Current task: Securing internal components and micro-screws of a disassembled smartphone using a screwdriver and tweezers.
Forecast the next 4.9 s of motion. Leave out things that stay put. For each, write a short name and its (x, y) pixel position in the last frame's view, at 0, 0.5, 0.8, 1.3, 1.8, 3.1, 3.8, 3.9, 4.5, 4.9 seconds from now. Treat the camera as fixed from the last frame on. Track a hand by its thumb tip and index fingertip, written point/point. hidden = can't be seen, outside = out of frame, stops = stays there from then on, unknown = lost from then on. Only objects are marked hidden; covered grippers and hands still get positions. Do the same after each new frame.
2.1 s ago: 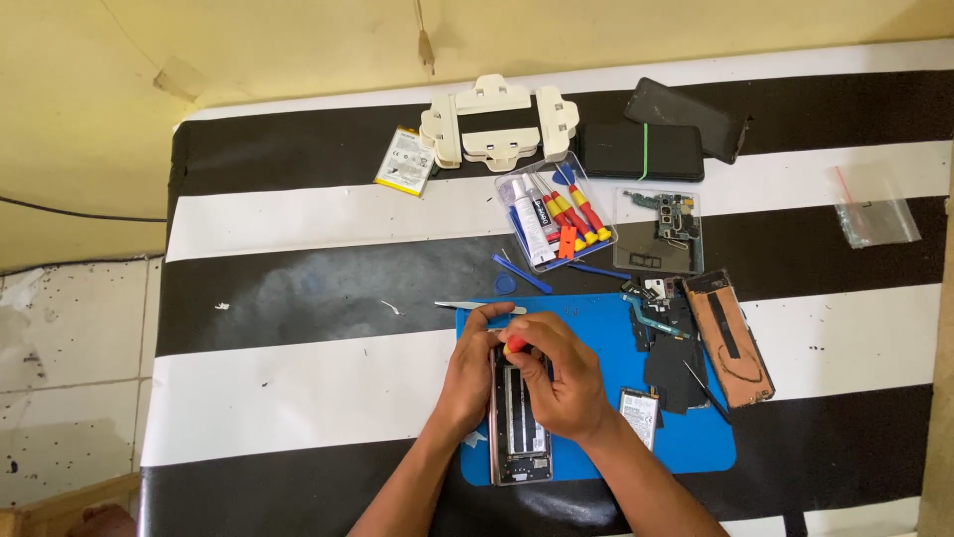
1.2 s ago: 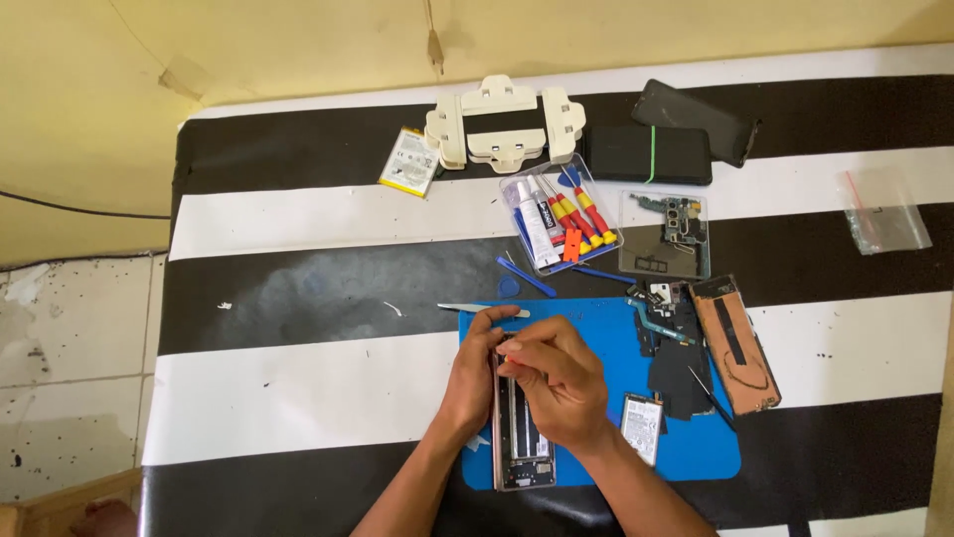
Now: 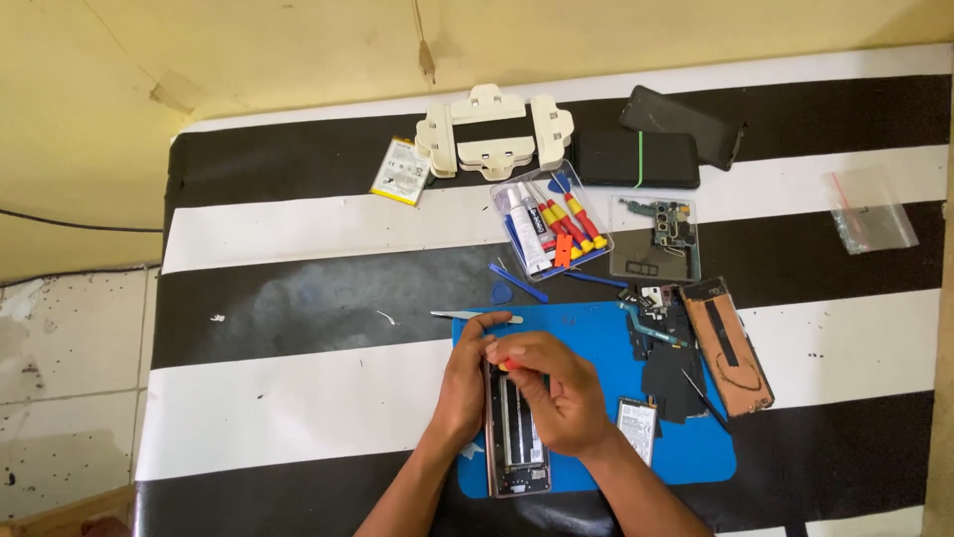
right hand: (514, 371)/(508, 353) (492, 384)/(511, 358) (494, 376)/(517, 344) (503, 366)/(524, 337) (518, 359)/(527, 325) (505, 366)/(514, 364) (507, 372)/(506, 359) (509, 372)/(505, 354) (504, 373)/(515, 361) (512, 368)/(512, 356)

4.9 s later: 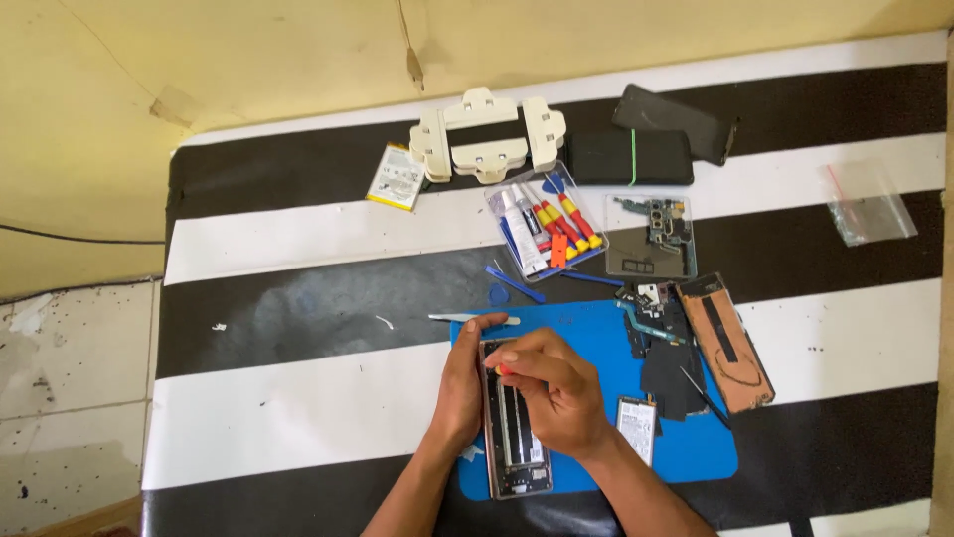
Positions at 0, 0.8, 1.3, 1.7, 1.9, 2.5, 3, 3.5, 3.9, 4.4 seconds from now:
red and yellow screwdriver: (501, 370) (492, 365) (499, 355) (505, 349) (504, 352) (505, 349) (512, 344) (510, 346) (514, 344) (524, 325)
right hand: (506, 370)/(505, 357) (509, 372)/(505, 347) (507, 374)/(518, 334) (518, 362)/(526, 320) (508, 367)/(529, 320) (518, 362)/(535, 312) (519, 361)/(547, 300) (519, 363)/(544, 308) (517, 361)/(543, 306) (522, 343)/(557, 277)

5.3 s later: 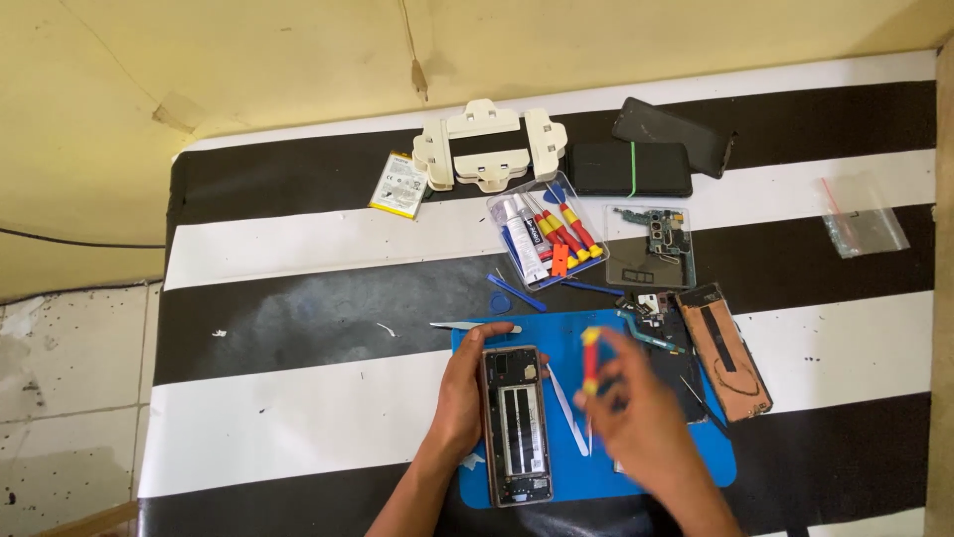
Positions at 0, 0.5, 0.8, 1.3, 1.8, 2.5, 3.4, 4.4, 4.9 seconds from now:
red and yellow screwdriver: (590, 382) (559, 461) (559, 461) (559, 461) (559, 461) (559, 461) hidden hidden hidden
pointed metal tweezers: (566, 409) (563, 397) (584, 363) (530, 370) (530, 370) (525, 372) (510, 380) stops
right hand: (580, 399)/(601, 329) (561, 410)/(570, 387) (582, 382)/(590, 368) (543, 382)/(511, 359) (524, 377)/(504, 372) (523, 378)/(506, 372) (527, 370)/(506, 372) stops

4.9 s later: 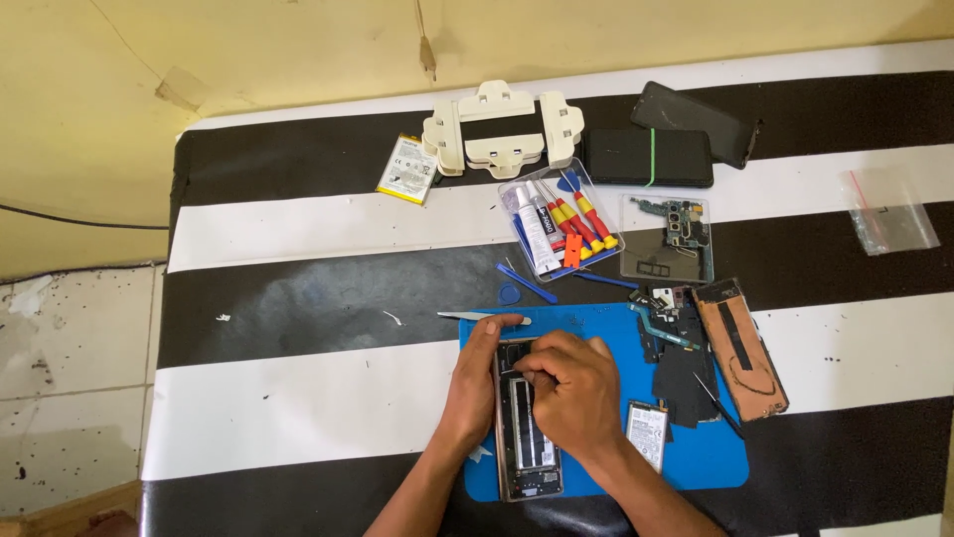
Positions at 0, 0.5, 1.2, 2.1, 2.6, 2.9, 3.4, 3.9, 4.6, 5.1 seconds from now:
left hand: (492, 322)/(526, 324) (490, 324)/(526, 324) (489, 323)/(525, 323) (489, 324)/(525, 324) (489, 323)/(524, 324) (489, 323)/(525, 323) (489, 323)/(525, 323) (491, 326)/(525, 325) (492, 353)/(522, 325) (495, 348)/(524, 324)
right hand: (535, 364)/(518, 371) (537, 368)/(519, 373) (531, 373)/(520, 370) (528, 384)/(520, 371) (533, 382)/(523, 371) (530, 381)/(521, 372) (532, 384)/(519, 372) (521, 380)/(513, 369) (523, 385)/(516, 373) (519, 378)/(514, 371)

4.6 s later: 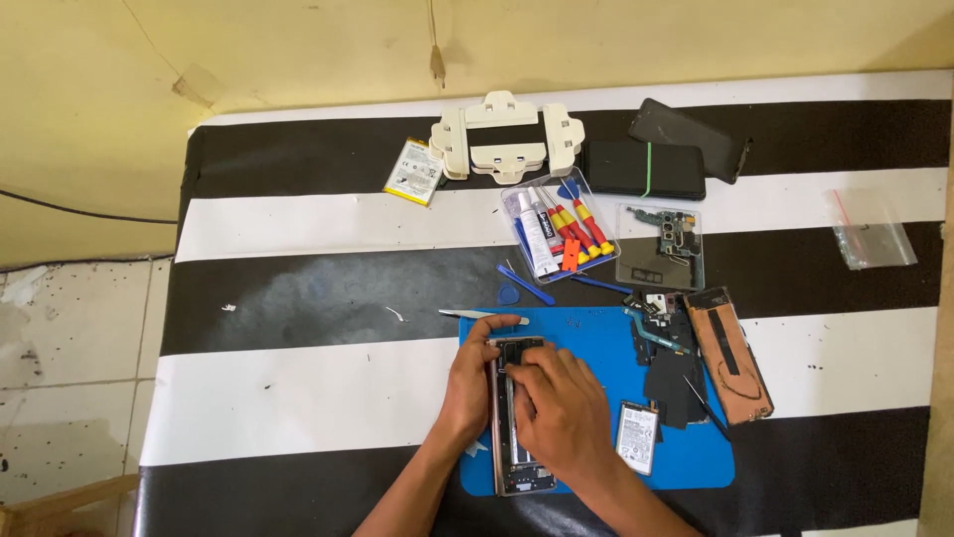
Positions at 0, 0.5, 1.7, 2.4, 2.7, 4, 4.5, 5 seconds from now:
opened smartphone chassis: (522, 416) (520, 415) (523, 415) (523, 415) (522, 415) (528, 420) (523, 422) (513, 437)
pointed metal tweezers: hidden hidden hidden hidden hidden (578, 375) (567, 372) (561, 386)
left hand: (491, 349)/(520, 324) (493, 344)/(522, 323) (493, 341)/(519, 321) (498, 375)/(520, 325) (500, 375)/(519, 323) (505, 342)/(523, 314) (390, 438)/(417, 387) unknown
right hand: (519, 381)/(514, 369) (516, 374)/(511, 367) (516, 372)/(508, 365) (519, 367)/(516, 362) (517, 369)/(517, 361) (548, 370)/(550, 320) (546, 369)/(538, 337) (535, 382)/(530, 346)

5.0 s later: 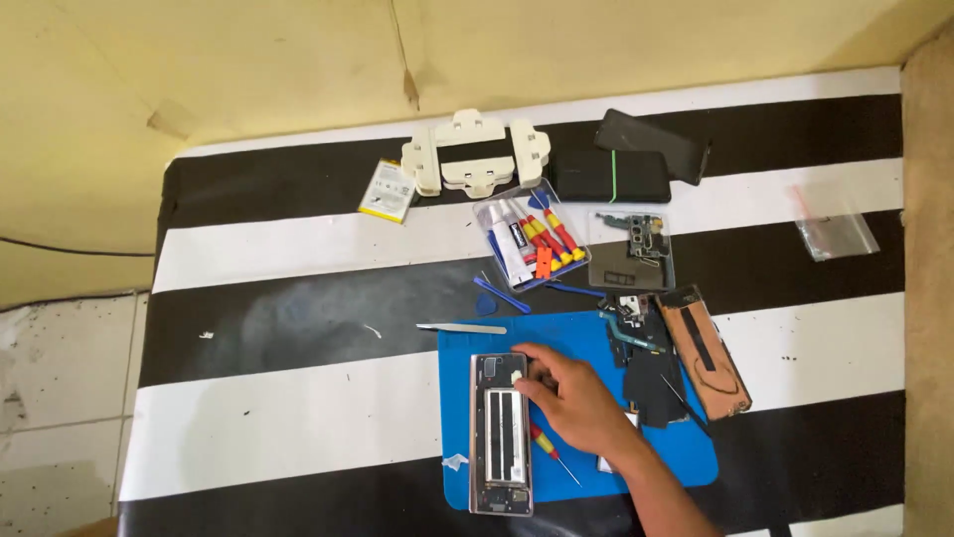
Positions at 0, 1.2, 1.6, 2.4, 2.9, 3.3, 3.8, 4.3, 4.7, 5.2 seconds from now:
opened smartphone chassis: (501, 434) (513, 421) (511, 425) (508, 422) (464, 416) (517, 438) stops
red and yellow screwdriver: (547, 447) (547, 447) (547, 447) (547, 447) (535, 414) (563, 340) (543, 337) stops
pointed metal tweezers: (547, 380) (560, 373) (563, 373) (594, 350) hidden hidden hidden hidden hidden hidden
right hand: (521, 378)/(515, 342) (528, 373)/(521, 342) (533, 377)/(523, 342) (579, 352)/(558, 326) (529, 408)/(519, 369) (583, 351)/(618, 322) (555, 351)/(583, 326) stops

